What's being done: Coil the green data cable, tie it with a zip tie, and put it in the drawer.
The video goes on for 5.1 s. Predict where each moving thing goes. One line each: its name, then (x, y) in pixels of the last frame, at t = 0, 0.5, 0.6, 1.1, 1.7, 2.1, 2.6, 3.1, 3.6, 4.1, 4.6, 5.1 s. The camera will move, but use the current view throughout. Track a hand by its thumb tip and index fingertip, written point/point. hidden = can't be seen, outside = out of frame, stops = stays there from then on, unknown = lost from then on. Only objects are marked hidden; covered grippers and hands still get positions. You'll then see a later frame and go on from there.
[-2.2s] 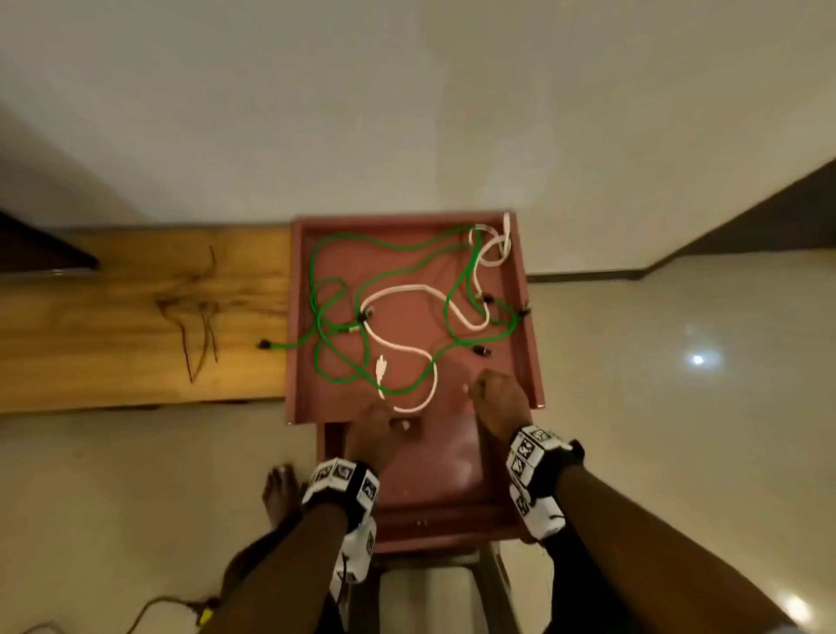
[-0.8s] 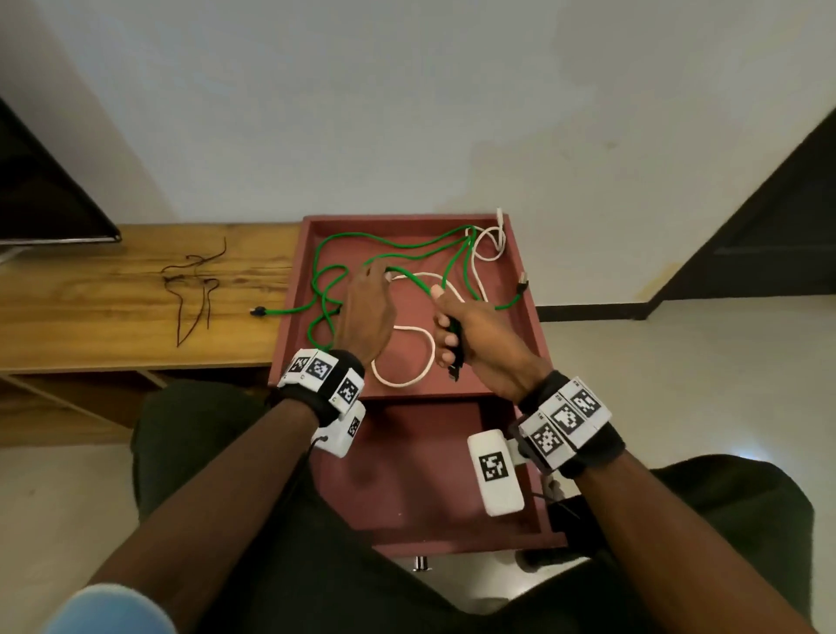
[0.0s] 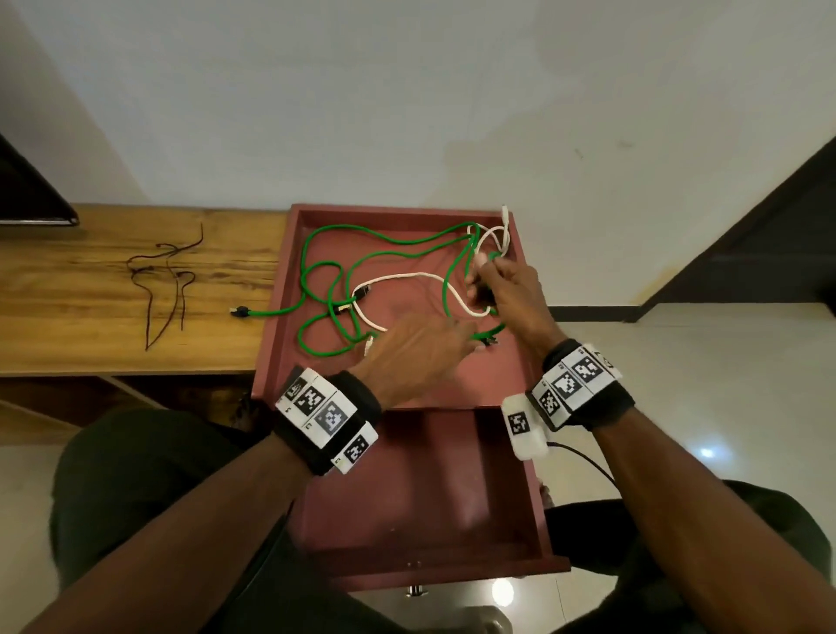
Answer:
green data cable: (457, 303) (456, 283) (466, 281) (467, 265) (420, 275) (442, 252) (493, 253) (456, 289) (460, 267) (477, 258) (445, 340) (473, 292)
left hand: (476, 348)/(460, 336) (438, 272)/(442, 274) (431, 284)/(444, 284) (453, 311)/(459, 305) (375, 267)/(395, 255) (385, 254)/(402, 248) (457, 323)/(455, 319) (411, 275)/(429, 268) (422, 274)/(423, 276) (450, 325)/(452, 319) (416, 296)/(408, 301) (456, 323)/(470, 336)
right hand: (481, 256)/(473, 288) (470, 260)/(485, 316) (491, 238)/(505, 298) (494, 207)/(485, 241) (413, 281)/(458, 321) (450, 228)/(482, 284) (492, 210)/(476, 226) (450, 257)/(457, 311) (475, 221)/(469, 250) (464, 251)/(457, 275) (440, 290)/(458, 341) (482, 244)/(472, 276)

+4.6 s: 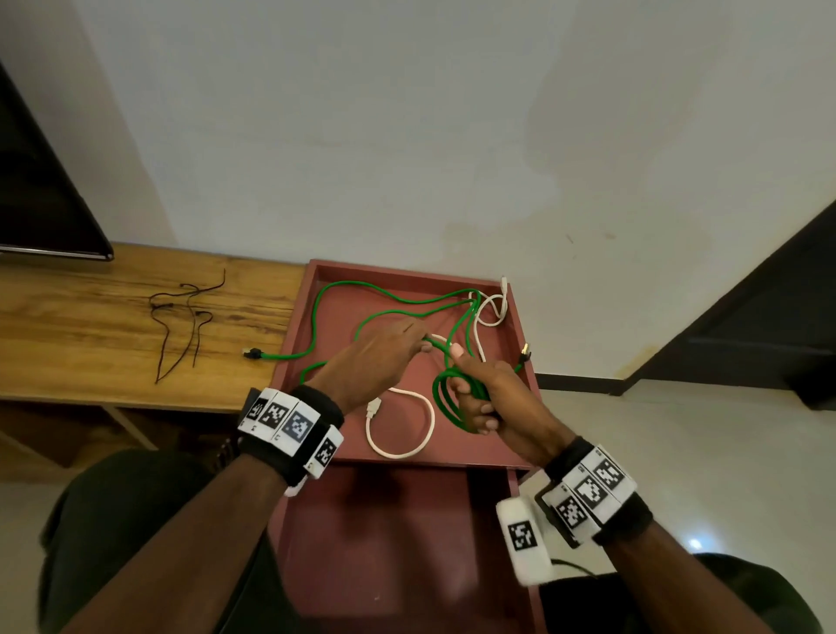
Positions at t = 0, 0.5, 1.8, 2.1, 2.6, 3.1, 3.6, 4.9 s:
green data cable: (455, 392) (483, 349) (467, 365) (463, 381) (454, 375) (341, 361) (156, 332) (378, 360)
black zip tie: (199, 329) (199, 329) (199, 329) (199, 329) (199, 329) (199, 329) hidden (382, 388)
left hand: (429, 349)/(421, 353) (464, 378)/(477, 391) (451, 321)/(462, 363) (455, 327)/(451, 363) (455, 340)/(451, 374) (352, 333)/(341, 351) (129, 297)/(144, 337) (378, 335)/(362, 347)
right hand: (455, 345)/(469, 392) (494, 308)/(485, 335) (479, 305)/(473, 374) (464, 310)/(460, 375) (473, 311)/(466, 362) (395, 320)/(387, 359) (200, 320)/(214, 331) (386, 392)/(381, 399)

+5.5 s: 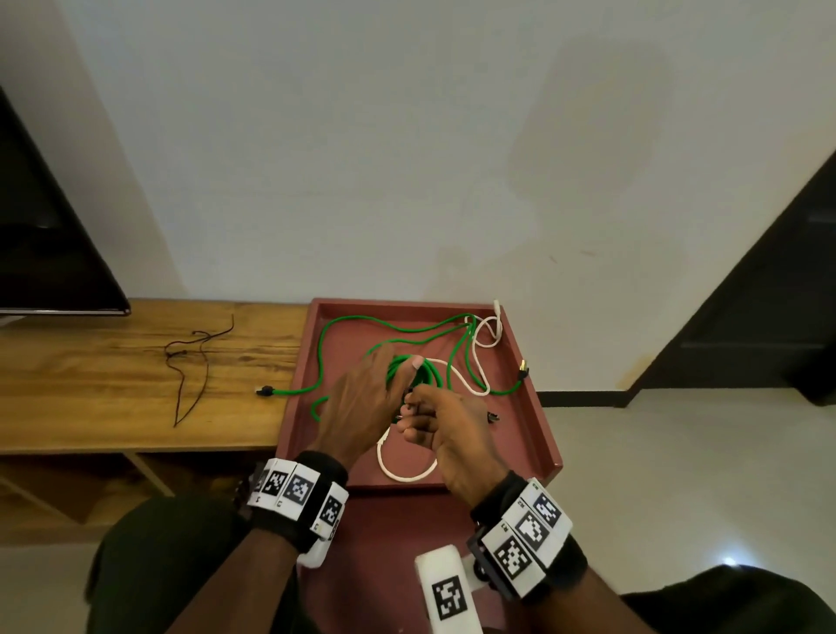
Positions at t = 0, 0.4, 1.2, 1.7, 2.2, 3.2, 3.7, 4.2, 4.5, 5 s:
green data cable: (413, 379) (415, 375) (411, 400) (422, 401) (422, 408) (423, 421) (438, 420) (444, 417) (441, 435) (427, 453)
black zip tie: (400, 373) (405, 353) (425, 353) (438, 352) (431, 358) (428, 361) (447, 372) (446, 379) (452, 396) (428, 407)
left hand: (416, 363)/(406, 368) (408, 367)/(411, 383) (407, 362)/(413, 373) (417, 358)/(417, 365) (418, 361)/(416, 369) (422, 369)/(426, 379) (444, 374)/(450, 381) (442, 399)/(440, 408) (436, 426)/(428, 440) (420, 432)/(422, 425)
right hand: (412, 400)/(406, 404) (409, 394)/(393, 377) (419, 385)/(411, 385) (434, 362)/(426, 361) (437, 360)/(432, 367) (431, 363)/(437, 369) (449, 353)/(442, 368) (463, 339)/(460, 346) (462, 363)/(461, 359) (441, 393)/(432, 403)

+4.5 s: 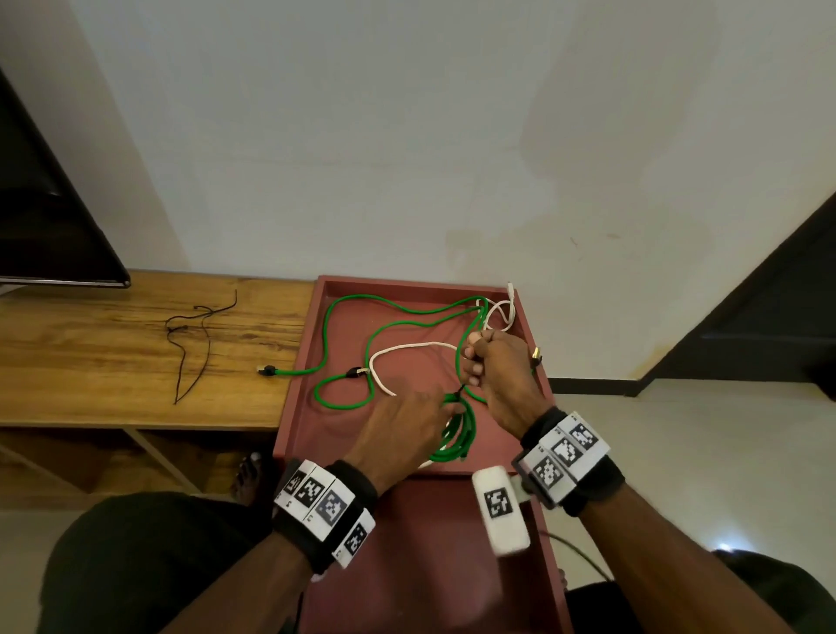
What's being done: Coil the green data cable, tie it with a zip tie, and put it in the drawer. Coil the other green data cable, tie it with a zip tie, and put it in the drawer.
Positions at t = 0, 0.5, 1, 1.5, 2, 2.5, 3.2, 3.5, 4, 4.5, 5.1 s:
green data cable: (451, 429) (435, 448) (416, 474) (363, 531) (349, 511) (356, 530) stops
green data cable: (422, 324) (422, 324) (422, 324) (422, 324) (422, 324) (398, 302) (442, 331) (462, 344) (464, 358) (479, 361) (491, 336)
black zip tie: (462, 386) (437, 396) (412, 406) (357, 494) hidden hidden hidden hidden hidden hidden hidden
left hand: (445, 417)/(435, 430) (427, 421)/(429, 413) (419, 438)/(410, 467) (346, 448)/(324, 470) (341, 389)/(325, 408) (377, 343)/(385, 330) (420, 348)/(439, 335) (484, 376)/(486, 386) (474, 412)/(489, 415) (454, 355)/(471, 347) (463, 350)/(467, 349)
right hand: (475, 351)/(474, 348) (451, 383)/(441, 393) (426, 463)/(433, 463) (379, 532)/(390, 532) (372, 501)/(389, 522) (424, 392)/(447, 375) (471, 332)/(474, 385) (534, 292)/(522, 313) (516, 322)/(518, 354) (482, 337)/(493, 389) (519, 301)/(519, 374)

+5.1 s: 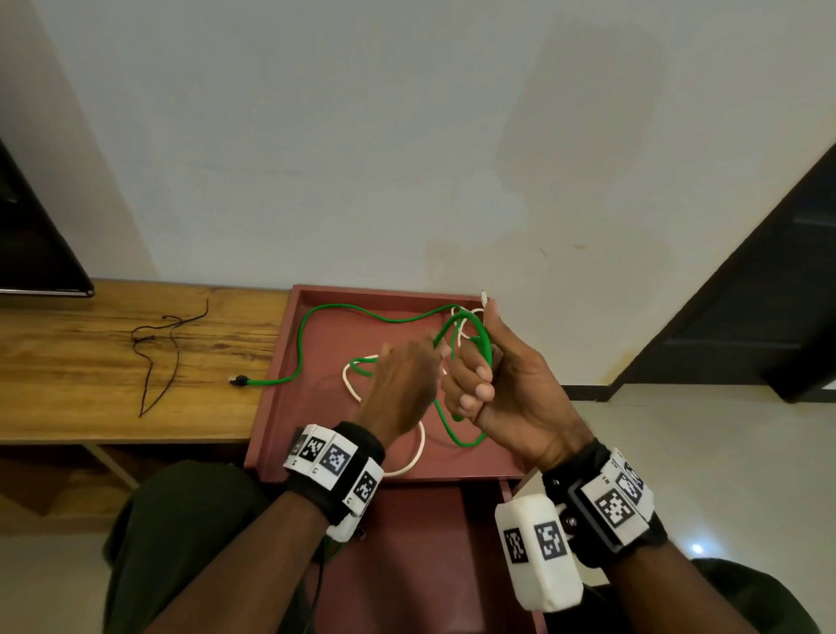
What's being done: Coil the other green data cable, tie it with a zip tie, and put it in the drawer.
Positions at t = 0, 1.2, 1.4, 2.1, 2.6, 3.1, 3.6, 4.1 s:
green data cable: (464, 342) (454, 345) (465, 362) (483, 349) (435, 386) (476, 362) (477, 339) (447, 360)
left hand: (435, 355)/(439, 355) (440, 348)/(441, 341) (426, 344)/(443, 329) (473, 404)/(472, 426) (432, 383)/(424, 389) (395, 366)/(405, 377) (444, 427)/(435, 426) (443, 405)/(440, 402)
right hand: (485, 306)/(485, 375) (471, 325)/(494, 385) (462, 326)/(494, 385) (489, 280)/(485, 313) (426, 351)/(435, 399) (474, 307)/(479, 353) (488, 275)/(477, 306) (423, 342)/(441, 377)

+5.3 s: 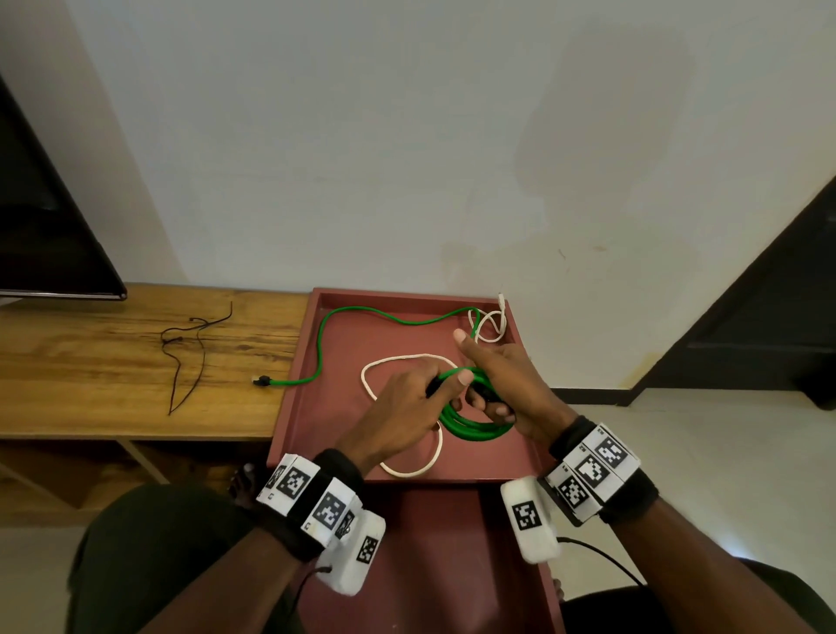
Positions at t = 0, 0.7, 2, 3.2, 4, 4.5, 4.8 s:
green data cable: (473, 404) (466, 406) (151, 361) (232, 340) (424, 363) (420, 373) (419, 373)
black zip tie: (204, 357) (204, 357) (166, 330) (251, 339) (392, 338) (402, 361) (404, 311)
left hand: (469, 368)/(461, 391) (457, 373)/(463, 405) (124, 351)/(131, 371) (219, 331)/(218, 347) (411, 346)/(415, 363) (408, 348)/(418, 333) (402, 349)/(419, 347)
right hand: (459, 334)/(464, 398) (448, 340)/(454, 395) (182, 343)/(212, 345) (313, 350)/(310, 353) (421, 374)/(412, 365) (423, 368)/(417, 378) (415, 366)/(411, 376)

